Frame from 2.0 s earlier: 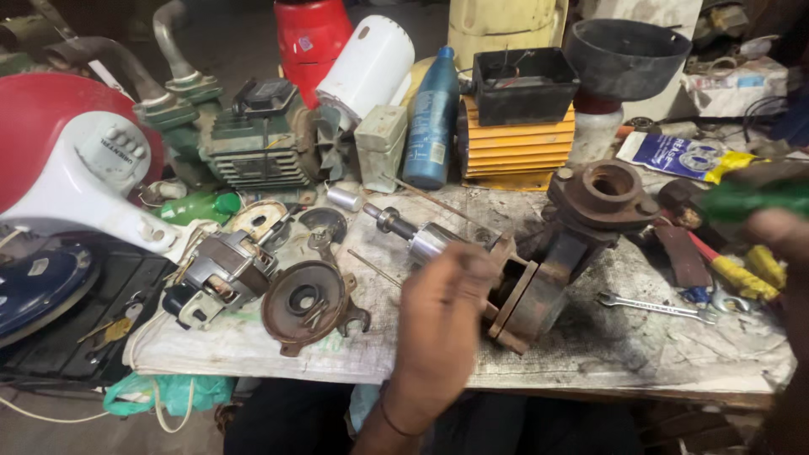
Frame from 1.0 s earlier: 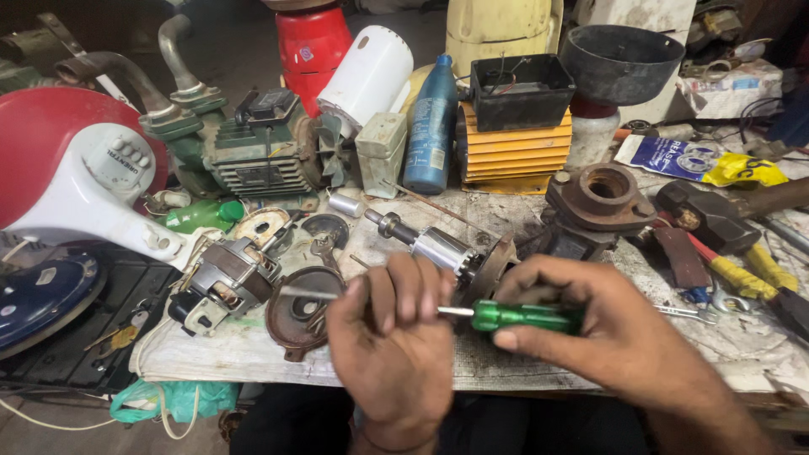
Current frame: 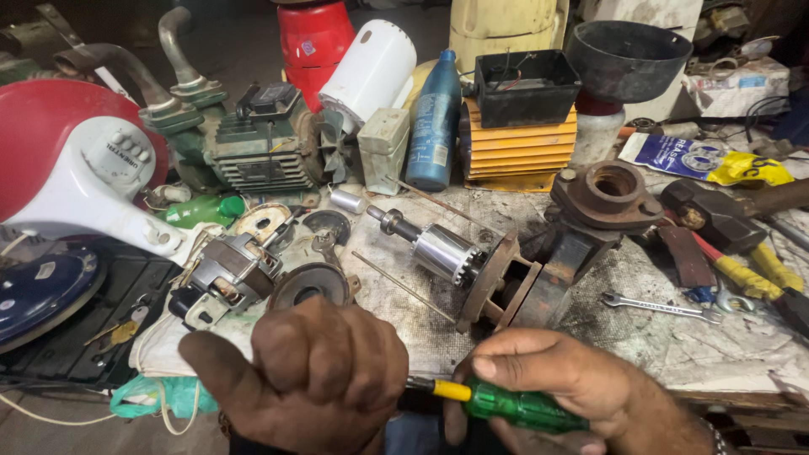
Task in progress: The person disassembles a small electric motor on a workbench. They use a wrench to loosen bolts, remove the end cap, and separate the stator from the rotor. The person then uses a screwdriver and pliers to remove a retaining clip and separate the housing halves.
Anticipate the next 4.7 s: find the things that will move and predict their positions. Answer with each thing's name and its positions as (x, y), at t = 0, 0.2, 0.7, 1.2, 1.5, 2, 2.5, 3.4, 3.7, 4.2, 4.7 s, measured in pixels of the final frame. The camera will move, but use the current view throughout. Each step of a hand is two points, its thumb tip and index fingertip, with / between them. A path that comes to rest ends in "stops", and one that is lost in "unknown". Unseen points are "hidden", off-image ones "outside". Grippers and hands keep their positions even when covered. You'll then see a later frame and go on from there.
green-handled screwdriver: (478, 397) (482, 379) (643, 233) (597, 214) (587, 216) (520, 199) (619, 201) (511, 160) (484, 195) (534, 237) (487, 269)
rusty cast-iron pump casing: (582, 240) (582, 240) (582, 240) (582, 240) (582, 240) (582, 240) (582, 240) (594, 263) (602, 250) (589, 239) (589, 239)
left hand: (172, 339)/(282, 383) (182, 341)/(286, 379) (511, 295)/(545, 258) (549, 335)/(531, 227) (547, 331)/(529, 219) (509, 274)/(497, 224) (514, 282)/(511, 233) (514, 293)/(509, 253) (523, 290)/(506, 229) (543, 261)/(552, 255) (516, 272)/(531, 268)
right hand: (487, 360)/(471, 424) (502, 354)/(471, 365) (695, 210)/(757, 127) (642, 193)/(689, 74) (597, 194)/(641, 86) (512, 215)/(492, 159) (597, 181)/(581, 163) (476, 164)/(470, 150) (464, 202)/(454, 175) (716, 167)/(680, 124) (774, 238)/(752, 198)

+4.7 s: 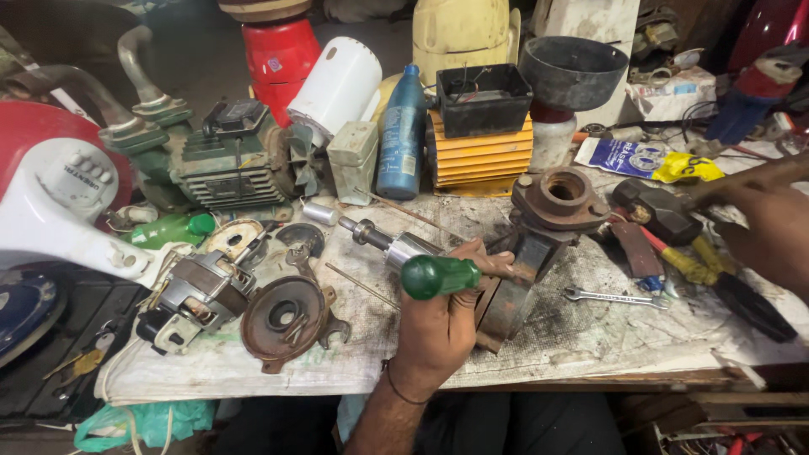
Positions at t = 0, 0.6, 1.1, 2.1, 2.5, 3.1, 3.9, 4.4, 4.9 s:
green-handled screwdriver: (455, 274) (425, 296) (473, 278) (511, 274) (559, 267) (605, 433) (603, 402) (581, 370) (568, 352)
pliers with red and yellow handles: (698, 263) (708, 249) (650, 221) (706, 220) outside (767, 388) outside outside outside
rusty cast-iron pump casing: (541, 246) (541, 246) (541, 246) (522, 206) (535, 209) stops
motor rotor with bracket and impeller: (412, 253) (412, 253) (412, 253) (430, 279) (443, 279) stops
left hand: (481, 275)/(495, 271) (467, 284)/(477, 272) (487, 278)/(451, 289) (500, 238)/(491, 272) (544, 285)/(547, 261) (643, 427)/(605, 409) (626, 399)/(626, 391) (627, 335)/(582, 348) (594, 306)/(566, 330)
right hand: (715, 231)/(695, 195) (712, 292)/(709, 286) (701, 251)/(719, 235) (759, 282)/(761, 247) (777, 280)/(757, 270) (754, 363)/(770, 352) (691, 398)/(720, 380) (649, 362)/(676, 338) (626, 361)/(654, 332)

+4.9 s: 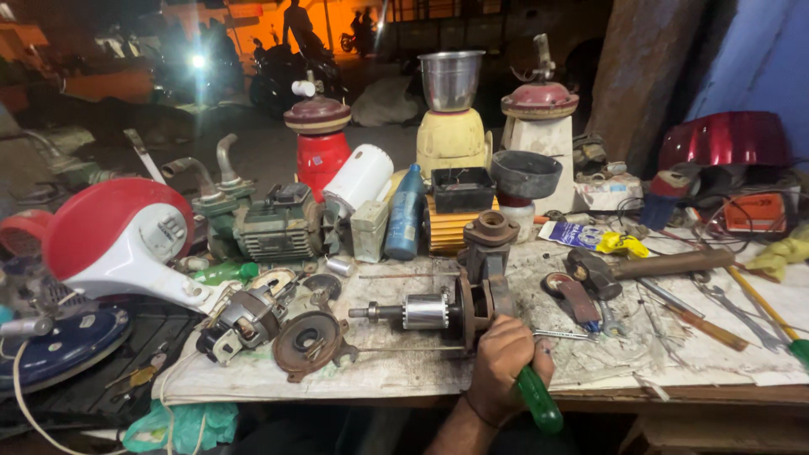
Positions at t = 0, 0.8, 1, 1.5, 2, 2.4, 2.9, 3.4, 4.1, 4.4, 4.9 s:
green-handled screwdriver: (528, 383) (512, 422) (472, 325) (471, 230) (496, 230) (503, 244) (506, 250) (488, 354) (547, 432) (547, 363) (478, 360)
pliers with red and yellow handles: (624, 410) (629, 342) (617, 302) (609, 304) (608, 236) (589, 170) (591, 193) (584, 281) (605, 287) (729, 324) (634, 285)
left hand: (546, 345)/(525, 364) (563, 407)/(522, 412) (515, 326)/(503, 333) (489, 230)/(497, 242) (514, 235)/(519, 230) (520, 252)/(522, 243) (519, 261)/(522, 254) (526, 333)/(510, 344) (589, 429)/(546, 416) (566, 341)/(545, 368) (512, 339)/(504, 361)
right hand: (595, 415)/(616, 388) (608, 375)/(639, 351) (605, 335)/(633, 312) (593, 340)/(626, 309) (596, 265)/(595, 239) (573, 201)/(559, 175) (565, 224)/(561, 206) (580, 310)/(601, 277) (588, 309)/(609, 276) (658, 324)/(670, 306) (607, 301)/(600, 265)

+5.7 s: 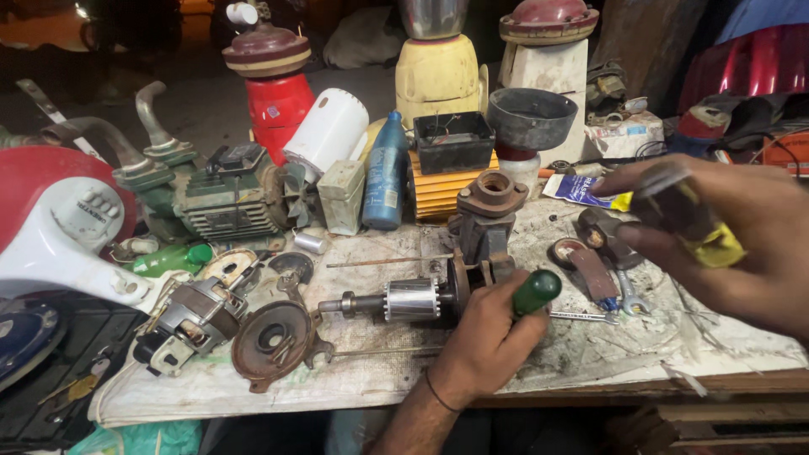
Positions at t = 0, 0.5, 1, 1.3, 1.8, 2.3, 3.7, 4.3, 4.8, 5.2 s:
green-handled screwdriver: (528, 298) (524, 306) (539, 421) (452, 329) (500, 271) (499, 249) (491, 288) (499, 294) (476, 292) (471, 228)
pliers with red and yellow handles: (698, 230) (619, 263) (716, 239) (694, 246) (658, 252) (679, 181) (632, 245) (610, 221) (629, 214) (637, 216)
left hand: (540, 313)/(536, 311) (534, 321)/(538, 309) (583, 426)/(536, 416) (487, 338)/(479, 335) (530, 266)/(515, 282) (538, 254)/(525, 262) (516, 305)/(506, 309) (530, 312)/(516, 317) (516, 293)/(497, 306) (510, 224)/(502, 240)
right hand: (620, 256)/(585, 197) (619, 285)/(588, 248) (667, 259)/(664, 229) (656, 268)/(660, 238) (655, 281)/(641, 220) (586, 190)/(599, 130) (632, 266)/(604, 205) (575, 271)/(562, 229) (610, 257)/(603, 224) (626, 244)/(650, 223)

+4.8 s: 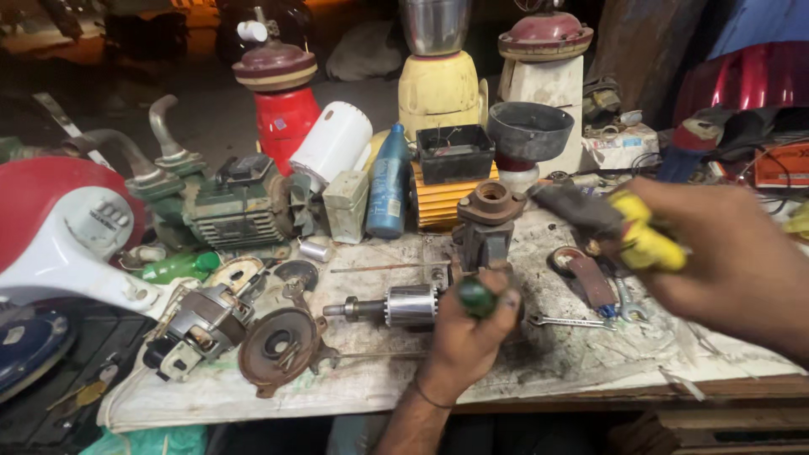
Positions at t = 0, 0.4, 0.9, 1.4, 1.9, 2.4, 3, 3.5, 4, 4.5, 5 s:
green-handled screwdriver: (477, 300) (473, 236) (466, 238) (451, 242) (491, 263) (587, 250) (646, 294) stops
pliers with red and yellow handles: (622, 225) (630, 227) (558, 168) (594, 175) (575, 287) (630, 308) stops
rusty cast-iron pump casing: (488, 235) (488, 235) (488, 235) (488, 235) (488, 235) (488, 235) (490, 258) (494, 258) (557, 251) (572, 253) (560, 258)
motor rotor with bracket and impeller: (415, 305) (415, 305) (415, 305) (415, 305) (415, 305) (399, 311) (408, 312) (410, 309) (417, 311) stops
left hand: (516, 301)/(497, 314) (510, 234)/(501, 249) (500, 234)/(501, 246) (490, 240)/(490, 255) (530, 280)/(521, 266) (523, 341)/(466, 226) (489, 354)/(475, 275) (484, 361)/(479, 280) (481, 362)/(471, 284) (485, 369)/(475, 284) (574, 387)/(522, 295)
right hand: (606, 266)/(599, 235) (622, 254)/(644, 233) (569, 202)/(561, 149) (579, 217)/(606, 201) (549, 284)/(555, 230) (613, 273)/(624, 250) (468, 247)/(493, 197) (479, 247)/(502, 195) (558, 217)/(572, 203) (591, 216)/(569, 222) (593, 241)/(588, 206)

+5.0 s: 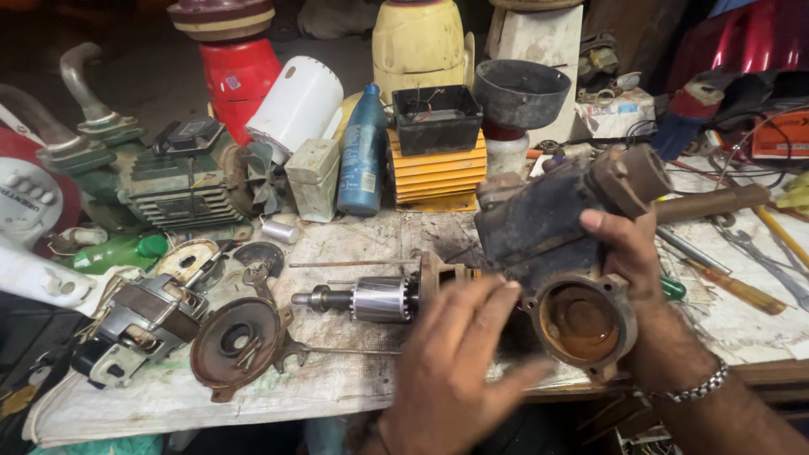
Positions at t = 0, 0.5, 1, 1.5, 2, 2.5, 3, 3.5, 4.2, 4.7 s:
rusty cast-iron pump casing: (566, 246) (561, 258) (558, 262) (565, 265) (570, 265) (564, 261) (566, 267) (565, 265) (564, 257) (583, 224)
left hand: (563, 375)/(512, 279) (593, 394)/(544, 307) (601, 383)/(538, 303) (609, 393)/(545, 348) (609, 390)/(538, 342) (601, 393)/(536, 346) (602, 401)/(538, 351) (596, 399)/(539, 347) (496, 326)/(411, 254) (481, 328)/(427, 255)
right hand: (589, 216)/(584, 176) (594, 229)/(588, 205) (557, 232)/(582, 194) (586, 252)/(593, 206) (589, 349)/(570, 320) (567, 361)/(570, 352) (698, 385)/(684, 351) (683, 392)/(700, 333) (533, 343)/(581, 260) (586, 283)/(616, 202)

